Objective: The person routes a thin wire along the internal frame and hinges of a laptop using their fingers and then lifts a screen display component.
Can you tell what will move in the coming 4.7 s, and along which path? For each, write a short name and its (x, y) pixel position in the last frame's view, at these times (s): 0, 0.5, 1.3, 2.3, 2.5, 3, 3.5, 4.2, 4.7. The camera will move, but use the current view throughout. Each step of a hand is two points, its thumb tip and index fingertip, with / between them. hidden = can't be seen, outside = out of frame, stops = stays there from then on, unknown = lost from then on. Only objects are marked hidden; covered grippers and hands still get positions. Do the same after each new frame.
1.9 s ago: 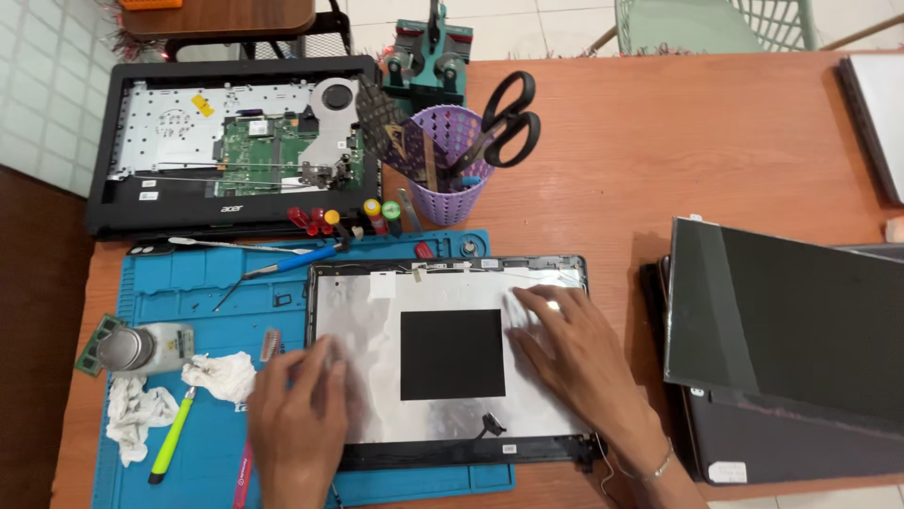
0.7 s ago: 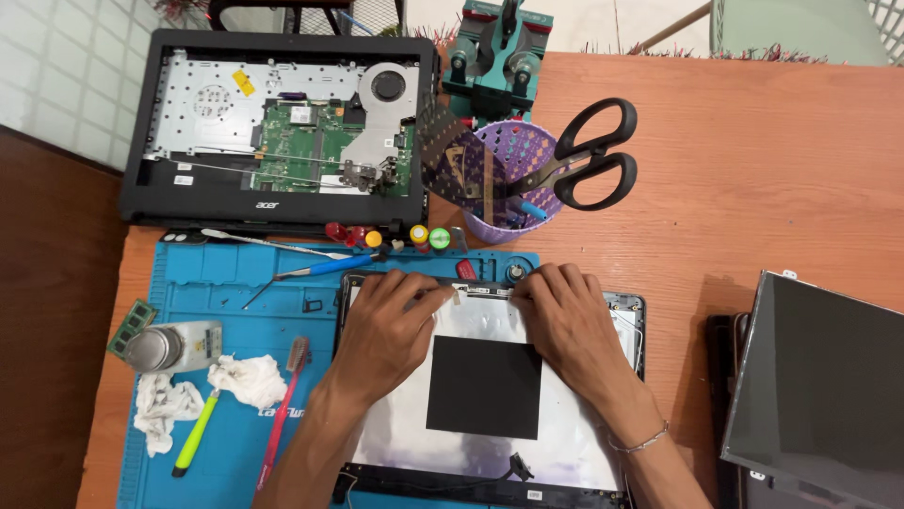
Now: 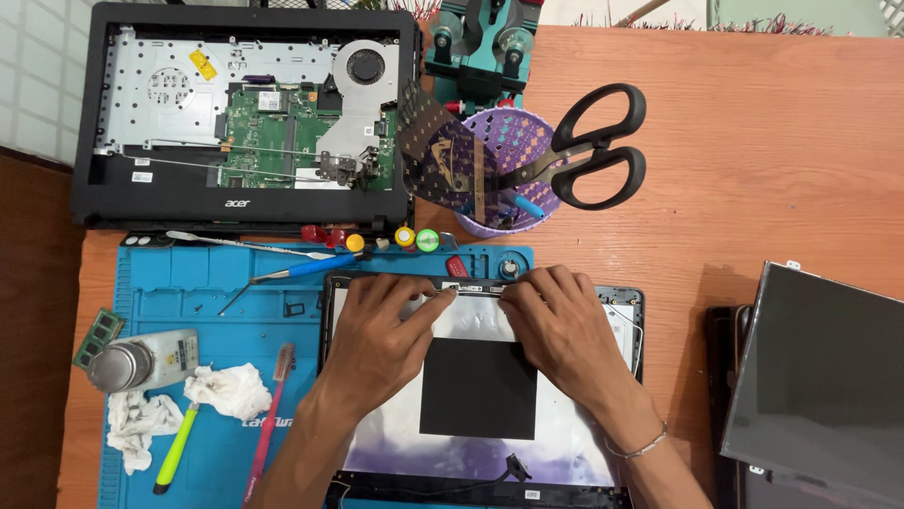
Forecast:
thin white antenna wire: (636, 328) (537, 289) (547, 297) (557, 296) (548, 299) (534, 298) (528, 300) (556, 314) (553, 309)
right hand: (508, 311)/(511, 297) (539, 313)/(542, 298) (551, 318)/(557, 296) (562, 334)/(569, 312) (547, 323)/(561, 314) (536, 314)/(543, 311) (531, 313)/(546, 311) (576, 326)/(585, 310) (570, 336)/(578, 311)

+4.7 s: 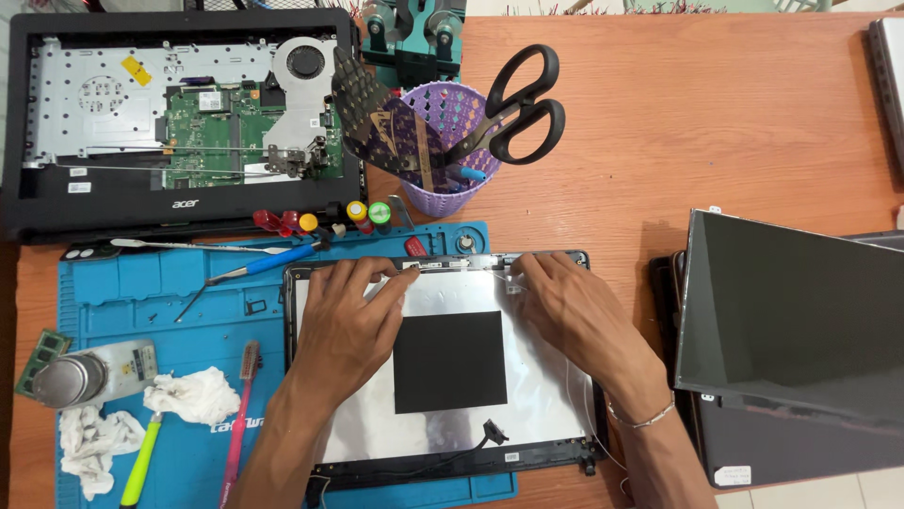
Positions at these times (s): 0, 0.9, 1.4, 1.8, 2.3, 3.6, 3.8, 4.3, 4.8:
thin white antenna wire: (508, 277) (571, 281) (565, 276) (499, 275) (490, 276) (505, 275) stops
left hand: (396, 303)/(412, 273) (389, 304)/(407, 274) (395, 303)/(410, 271) (398, 312)/(419, 271) (418, 317)/(434, 273) (423, 324)/(457, 273) (426, 325)/(461, 272) (431, 314)/(471, 271) (427, 319)/(470, 272)
right hand: (526, 301)/(531, 276) (459, 285)/(464, 274) (465, 281)/(468, 274) (473, 273)/(474, 265) (473, 281)/(470, 268) (512, 282)/(508, 275) (513, 286)/(508, 277) (517, 277)/(512, 268) (512, 270)/(508, 261)

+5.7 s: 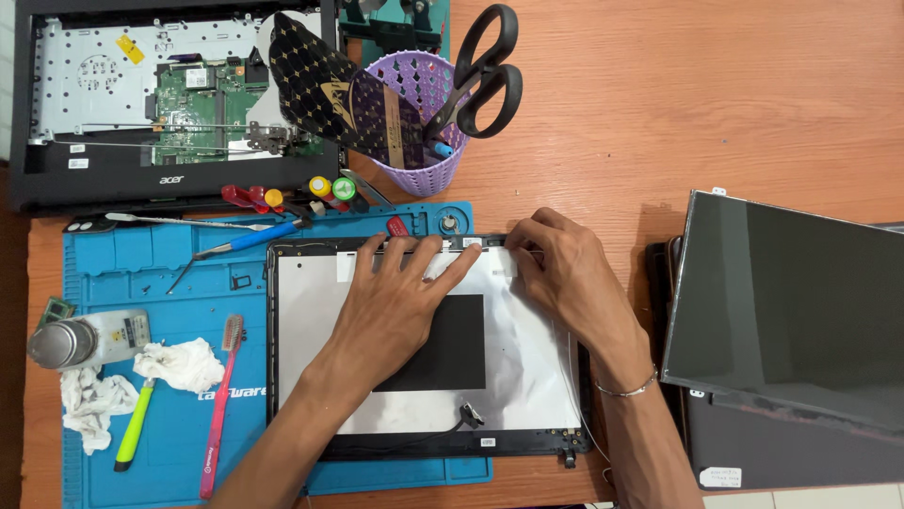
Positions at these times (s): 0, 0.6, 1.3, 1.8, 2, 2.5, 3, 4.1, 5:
thin white antenna wire: (511, 247) (512, 244) (534, 242) (565, 261) (566, 259) (558, 255) (532, 235) (547, 246) (558, 250)
left hand: (422, 289)/(471, 246) (428, 289)/(476, 242) (476, 297)/(482, 245) (489, 299)/(495, 251) (487, 299)/(497, 251) (473, 294)/(473, 260) (472, 296)/(492, 246) (477, 287)/(516, 243) (479, 286)/(522, 244)
right hand: (517, 254)/(512, 245) (525, 246)/(522, 236) (547, 241)/(543, 234) (546, 254)/(545, 246) (546, 248)/(547, 242) (536, 250)/(542, 245) (541, 239)/(545, 231) (555, 251)/(550, 240) (557, 252)/(553, 240)

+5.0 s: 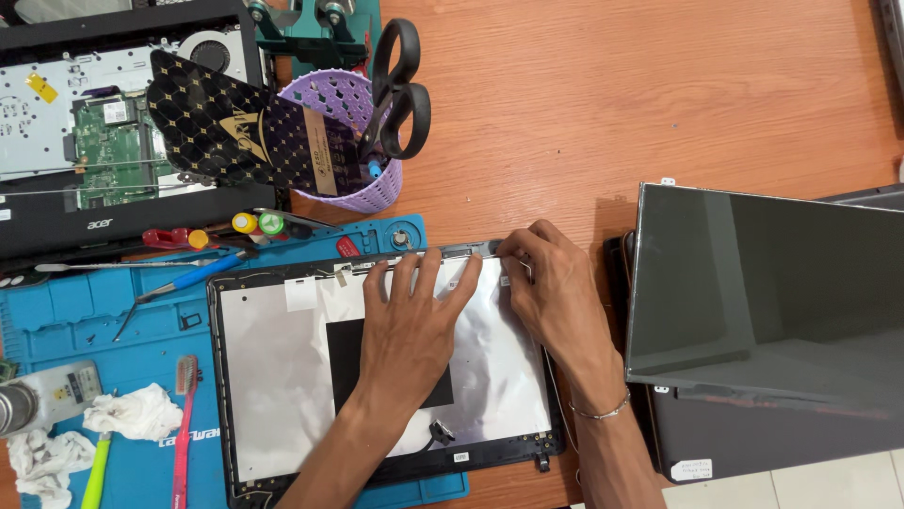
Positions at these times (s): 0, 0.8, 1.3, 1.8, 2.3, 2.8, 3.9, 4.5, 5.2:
thin white antenna wire: (511, 259) (522, 262) (516, 264) (511, 265) (501, 257) (495, 258) (483, 252) (514, 264) (502, 256)
left hand: (437, 302)/(474, 256) (442, 303)/(483, 252) (441, 317)/(460, 257) (418, 315)/(426, 264) (418, 318)/(422, 265) (421, 312)/(429, 263) (418, 314)/(431, 261) (427, 313)/(447, 259) (459, 301)/(469, 252)
right hand: (510, 260)/(505, 249) (506, 256)/(505, 248) (495, 257)/(495, 249) (493, 260)/(496, 254) (483, 249)/(490, 245) (470, 260)/(475, 252) (465, 243)/(471, 241) (498, 257)/(504, 251) (508, 260)/(516, 253)

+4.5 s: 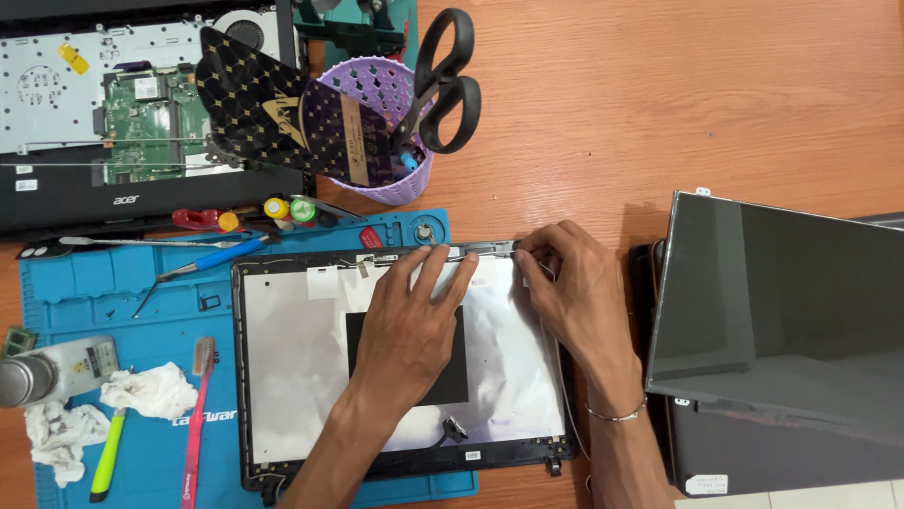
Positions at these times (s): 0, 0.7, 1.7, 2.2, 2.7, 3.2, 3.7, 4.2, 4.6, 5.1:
thin white antenna wire: (537, 264) (525, 255) (529, 258) (531, 258) (532, 259) (534, 260) (536, 260) (534, 263) (566, 376) (571, 391)
left hand: (446, 309)/(471, 256) (479, 299)/(492, 250) (479, 296)/(500, 251) (473, 297)/(502, 250) (470, 299)/(508, 249) (470, 304)/(495, 251) (476, 308)/(497, 255) (483, 306)/(501, 254) (492, 309)/(501, 255) (484, 315)/(489, 262)
right hand: (521, 256)/(527, 250) (531, 260)/(539, 253) (533, 268)/(540, 259) (539, 261)/(545, 257) (539, 261)/(545, 255) (542, 264)/(546, 259) (541, 262)/(548, 258) (540, 266)/(544, 260) (540, 274)/(514, 255) (548, 290)/(516, 261)

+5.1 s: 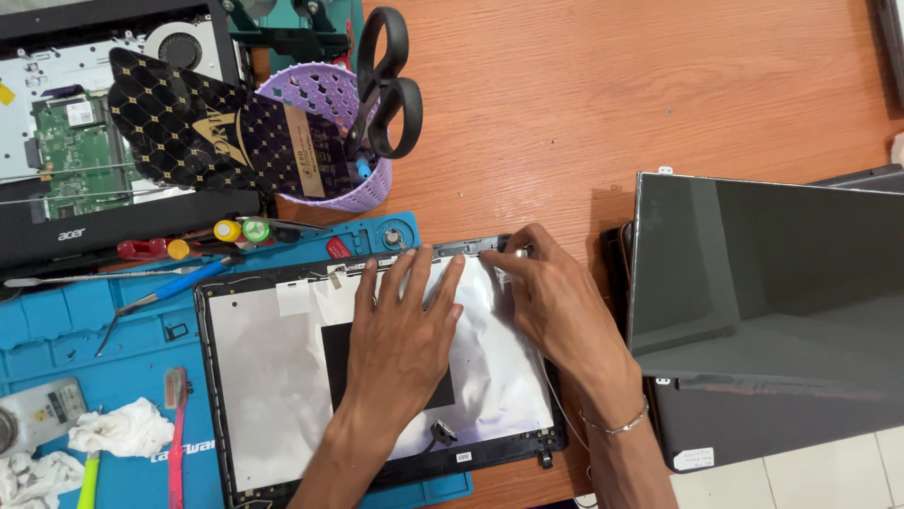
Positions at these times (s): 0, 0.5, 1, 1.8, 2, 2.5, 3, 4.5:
thin white antenna wire: (549, 382) (504, 253) (503, 251) (501, 253) (498, 252) (495, 252) (498, 251) (516, 254)
left hand: (458, 312)/(458, 257) (469, 307)/(458, 253) (466, 306)/(458, 255) (462, 309)/(457, 254) (466, 316)/(451, 260) (459, 323)/(441, 271) (436, 315)/(418, 271) (451, 312)/(444, 258)
right hand: (520, 280)/(485, 254) (518, 290)/(489, 253) (516, 289)/(488, 253) (512, 289)/(487, 254) (509, 289)/(484, 252) (509, 290)/(485, 255) (509, 289)/(487, 253) (513, 266)/(516, 251)

